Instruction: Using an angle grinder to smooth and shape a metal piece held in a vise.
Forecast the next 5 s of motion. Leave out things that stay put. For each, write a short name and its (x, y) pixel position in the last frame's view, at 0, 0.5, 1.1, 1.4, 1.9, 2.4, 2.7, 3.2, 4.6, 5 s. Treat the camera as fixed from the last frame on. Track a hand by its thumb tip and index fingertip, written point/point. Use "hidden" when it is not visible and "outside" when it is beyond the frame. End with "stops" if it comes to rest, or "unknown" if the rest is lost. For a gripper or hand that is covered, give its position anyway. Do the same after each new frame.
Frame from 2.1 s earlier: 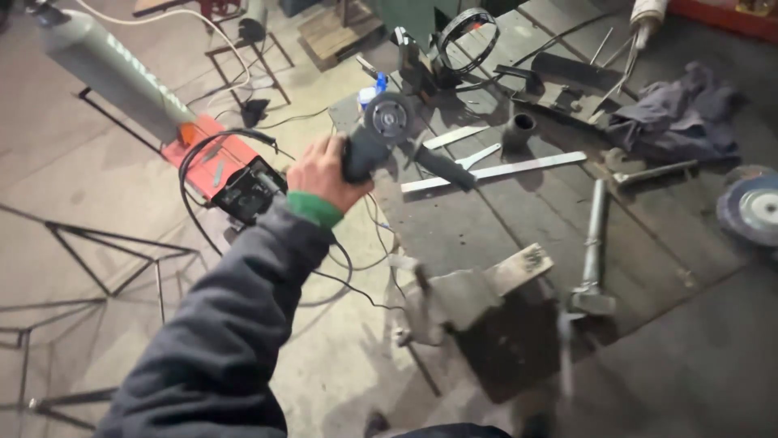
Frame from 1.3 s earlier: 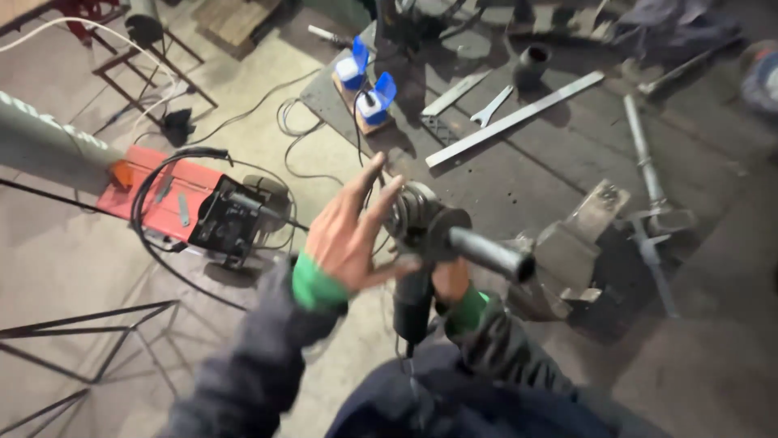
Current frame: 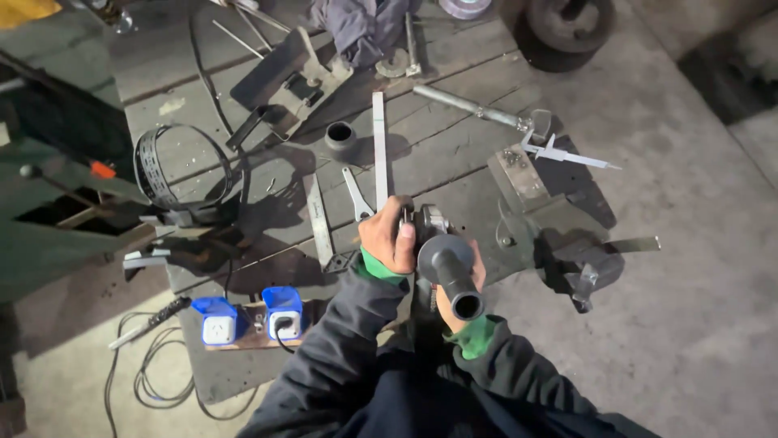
angle grinder: (428, 262) (421, 253) (470, 271) (468, 270) (464, 248) (447, 256) (458, 253) (473, 279) (501, 310) (457, 284)
flat silver pin spanner: (356, 195) (356, 195) (356, 195) (356, 195) (356, 195) (348, 201) (351, 196) (415, 228) (438, 265) (347, 212)
small worn cutting disc: (406, 224) (398, 216) (457, 211) (454, 214) (441, 191) (425, 207) (437, 205) (439, 238) (457, 263) (426, 235)
round metal flange nut: hidden hidden hidden hidden hidden (424, 209) (435, 207) (436, 237) (448, 258) (425, 239)
left hand: (411, 225)/(411, 205) (402, 219)/(402, 195) (469, 218)/(462, 189) (466, 214)/(459, 192) (442, 204)/(433, 172) (348, 209)/(357, 200) (342, 193)/(354, 188) (409, 235)/(401, 227) (439, 294)/(441, 319) (352, 225)/(339, 209)
right hand: (435, 259)/(452, 235) (430, 260)/(444, 239) (475, 243)/(475, 246) (471, 245)/(471, 238) (474, 231)/(477, 233) (463, 221)/(433, 233) (474, 219)/(436, 226) (481, 243)/(451, 256) (515, 286)/(512, 294) (467, 251)/(442, 266)

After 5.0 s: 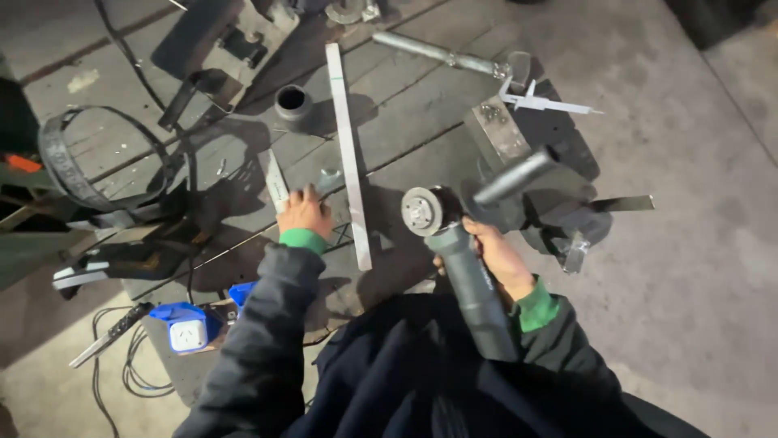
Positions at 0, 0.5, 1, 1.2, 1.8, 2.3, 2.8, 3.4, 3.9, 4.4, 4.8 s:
angle grinder: (459, 259) (448, 250) (458, 235) (455, 233) (451, 223) (446, 240) (433, 254) (430, 262) (442, 270) (452, 269) (452, 269)
flat silver pin spanner: (321, 187) (327, 172) stops
small worn cutting disc: (421, 211) (404, 206) (422, 193) (419, 193) (403, 170) (405, 140) stops
yellow-backed grinding disc: (345, 8) (345, 8) (345, 8) (345, 8) (345, 8) (345, 8) outside (445, 184) (520, 213) (485, 223) (431, 220)
round metal flange nut: (418, 213) (401, 209) (417, 197) (410, 198) (392, 180) hidden hidden hidden hidden hidden hidden
left hand: (330, 202)/(311, 184) (393, 230)/(374, 190) (381, 219)/(371, 196) (389, 194)/(373, 162) (417, 188)/(391, 153) (355, 68)/(330, 41) (327, 62)/(304, 41) (414, 249)/(404, 208) (437, 267)/(444, 201) (436, 273)/(431, 176) (375, 367)/(382, 349)
right hand: (467, 222)/(441, 240) (449, 216)/(440, 232) (463, 208)/(453, 222) (463, 203)/(459, 212) (453, 192)/(448, 204) (455, 221)/(443, 227) (440, 224)/(423, 239) (441, 222)/(409, 239) (454, 231)/(419, 249) (467, 232)/(427, 242) (459, 263)/(419, 253)

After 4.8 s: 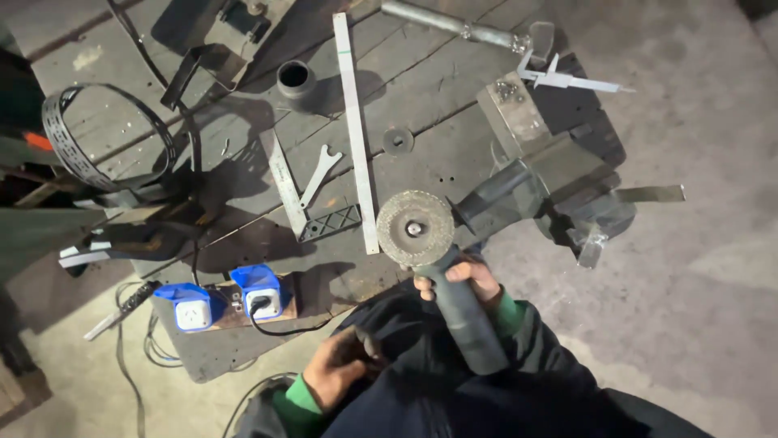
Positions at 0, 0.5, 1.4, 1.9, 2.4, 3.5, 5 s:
angle grinder: (447, 277) (454, 291) (451, 278) (446, 281) (449, 280) (452, 287) (442, 255)
yellow-backed grinding disc: (415, 229) (409, 242) (415, 229) (417, 233) (431, 239) (438, 245) (474, 253)
left hand: (362, 372)/(371, 355) (368, 379)/(367, 359) (409, 260)/(413, 230) (417, 258)/(423, 228) (428, 277)/(426, 193) (416, 275)/(435, 197) (367, 215)/(403, 187)
right hand: (454, 272)/(415, 258) (460, 289)/(423, 277) (458, 280)/(425, 261) (450, 277)/(421, 265) (450, 276)/(424, 255) (447, 276)/(425, 249) (433, 294)/(464, 230)

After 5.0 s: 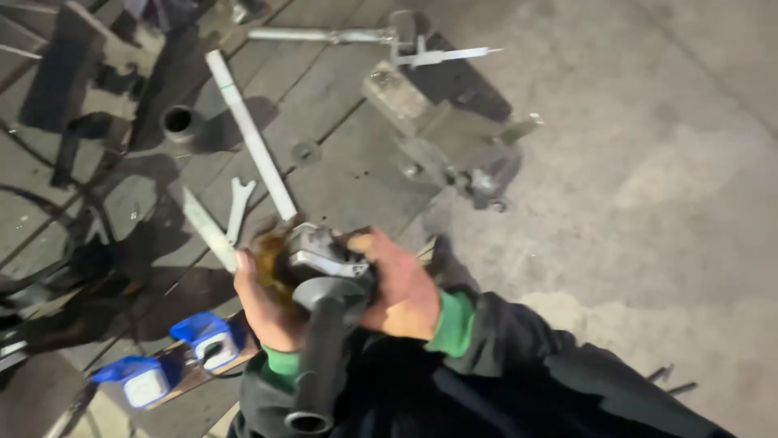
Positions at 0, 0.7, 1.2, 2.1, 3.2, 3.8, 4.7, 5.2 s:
angle grinder: (334, 270) (688, 237) (697, 213) (613, 123) (602, 117) (600, 118) (579, 120) (582, 127)
yellow-backed grinding disc: (274, 265) (636, 201) (636, 211) (570, 160) (561, 156) (558, 156) (542, 158) (545, 161)
left hand: (240, 258)/(281, 221) (626, 231)/(601, 175) (727, 301)/(705, 291) (705, 170)/(661, 153) (696, 156)/(663, 136) (686, 161)/(658, 142) (667, 156)/(649, 151) (663, 164)/(640, 146)
right hand: (339, 309)/(345, 241) (657, 292)/(720, 234) (710, 241)/(725, 166) (653, 104)/(608, 87) (645, 94)/(592, 82) (639, 100)/(589, 83) (611, 111)/(567, 100) (611, 109)/(569, 102)

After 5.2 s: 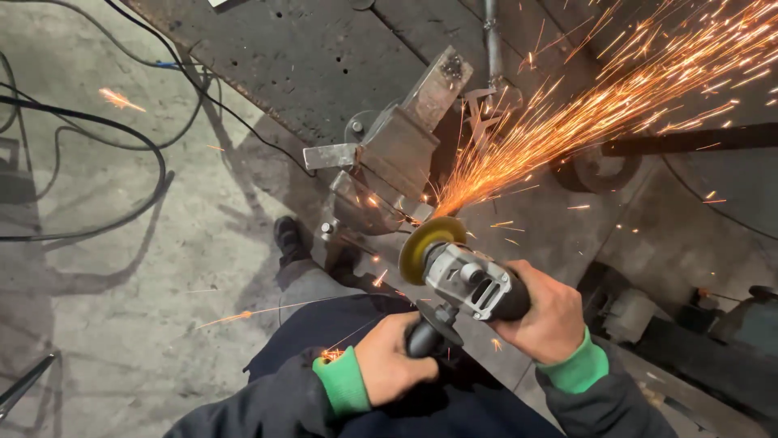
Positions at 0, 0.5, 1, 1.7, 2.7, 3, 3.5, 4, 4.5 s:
angle grinder: (472, 283) (476, 279) (481, 294) (484, 279) (491, 271) (475, 283) (490, 274) (475, 281) (449, 291)
yellow-backed grinding disc: (433, 251) (438, 244) (441, 252) (444, 244) (452, 236) (436, 247) (449, 238) (435, 247) (411, 263)
left hand: (435, 368)/(452, 344) (435, 364)/(450, 343) (434, 382)/(458, 352) (443, 367)/(453, 348) (444, 352)/(451, 332) (435, 365)/(448, 339) (446, 360)/(446, 339) (440, 364)/(445, 338) (441, 397)/(444, 352)
right hand: (487, 312)/(499, 267) (491, 313)/(508, 268) (502, 326)/(523, 279) (498, 315)/(513, 269) (501, 306)/(516, 261) (484, 310)/(496, 269) (494, 305)/(507, 258) (481, 306)/(482, 255) (425, 318)/(428, 290)

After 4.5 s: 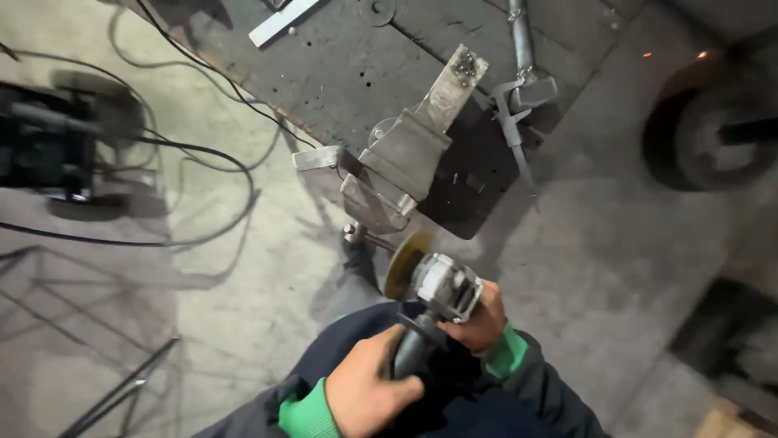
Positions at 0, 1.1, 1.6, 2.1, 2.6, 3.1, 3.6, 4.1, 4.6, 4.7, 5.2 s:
angle grinder: (447, 290) (441, 270) (433, 277) (418, 324) (375, 343) (422, 333) (435, 325) (450, 319) (442, 332) (449, 326) (448, 336)
yellow-backed grinding disc: (407, 265) (400, 245) (392, 250) (401, 269) (399, 292) (418, 279) (409, 277) (425, 272) (421, 283) (429, 275) (424, 290)
left hand: (418, 384)/(429, 345) (432, 363)/(430, 336) (413, 365)/(416, 344) (334, 376)/(373, 353) (291, 327)/(328, 320) (352, 340)/(374, 322) (392, 374)/(392, 328) (409, 367)/(403, 336) (402, 373)/(402, 335) (407, 370)/(405, 334) (421, 381)/(412, 339)
right hand: (441, 321)/(439, 293) (429, 304)/(433, 264) (430, 309)/(438, 265) (451, 387)/(457, 322) (347, 432)/(417, 391) (403, 384)/(446, 348) (444, 372)/(461, 314) (464, 368)/(475, 313) (465, 379)/(479, 317) (472, 377)/(486, 316) (471, 382)/(479, 327)

